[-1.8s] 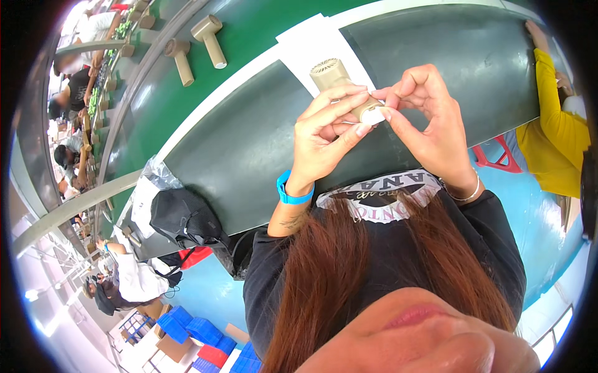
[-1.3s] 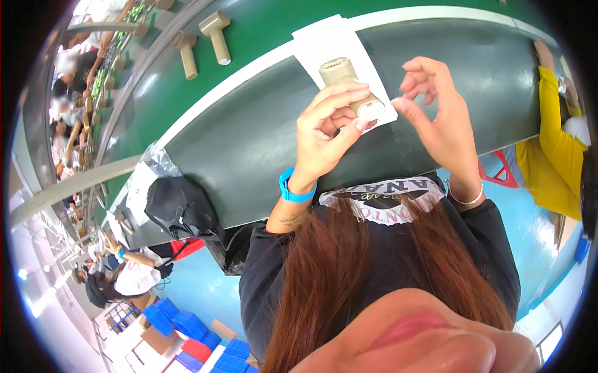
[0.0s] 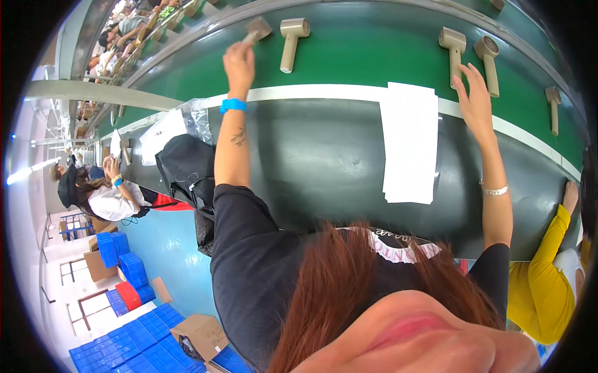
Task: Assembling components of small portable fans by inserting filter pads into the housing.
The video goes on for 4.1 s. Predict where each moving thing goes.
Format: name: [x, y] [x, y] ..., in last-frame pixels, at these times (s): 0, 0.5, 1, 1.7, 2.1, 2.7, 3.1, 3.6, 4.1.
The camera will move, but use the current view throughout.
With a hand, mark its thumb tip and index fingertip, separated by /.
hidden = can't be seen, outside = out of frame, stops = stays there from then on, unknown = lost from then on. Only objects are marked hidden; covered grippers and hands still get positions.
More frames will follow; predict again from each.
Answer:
beige portable fan housing: [254, 34] [286, 125] [367, 188] [367, 186] [400, 194] [424, 192] stops
small white filter pad: hidden hidden hidden [413, 197] [448, 199] [424, 196] [421, 199] stops
left hand: [247, 49]/[245, 42] [257, 56]/[273, 55] [411, 142]/[416, 148] [410, 144]/[413, 144] [410, 167]/[414, 131] [409, 193]/[424, 166] [408, 207]/[427, 174] [408, 202]/[429, 178] [408, 202]/[428, 179]
right hand: [457, 76]/[459, 65] [443, 175]/[441, 168] [412, 189]/[416, 182] [415, 195]/[418, 194] [453, 202]/[457, 198] [439, 201]/[452, 189] [434, 201]/[453, 189] unknown

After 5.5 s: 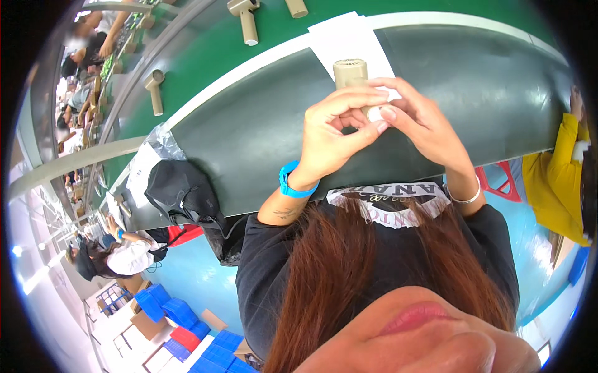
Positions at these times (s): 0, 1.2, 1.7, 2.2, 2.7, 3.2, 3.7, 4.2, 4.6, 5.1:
beige portable fan housing: [296, 7] [250, 29] [341, 66] [342, 69] [341, 71] [358, 98] [365, 101] stops
small white filter pad: hidden hidden hidden hidden [372, 126] [401, 114] [389, 122] stops
left hand: [380, 128]/[382, 99] [229, 1]/outside [364, 51]/[336, 33] [366, 62]/[336, 44] [364, 66]/[335, 43] [376, 122]/[368, 87] [385, 138]/[384, 99] [387, 137]/[387, 100] stops
right hand: [383, 112]/[372, 90] [381, 70]/[377, 60] [372, 121]/[371, 114] [372, 119]/[372, 113] [379, 122]/[376, 118] [415, 113]/[415, 103] [405, 120]/[411, 101] stops

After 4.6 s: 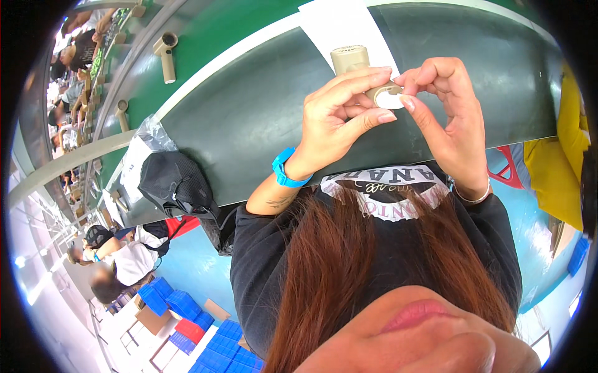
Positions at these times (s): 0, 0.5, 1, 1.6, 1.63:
left hand: [386, 114]/[385, 76] [388, 115]/[388, 76] [382, 103]/[391, 79] [377, 100]/[383, 77] [374, 98]/[380, 75]
right hand: [405, 97]/[416, 74] [409, 98]/[417, 76] [413, 102]/[421, 67] [422, 83]/[415, 46] [419, 80]/[411, 43]

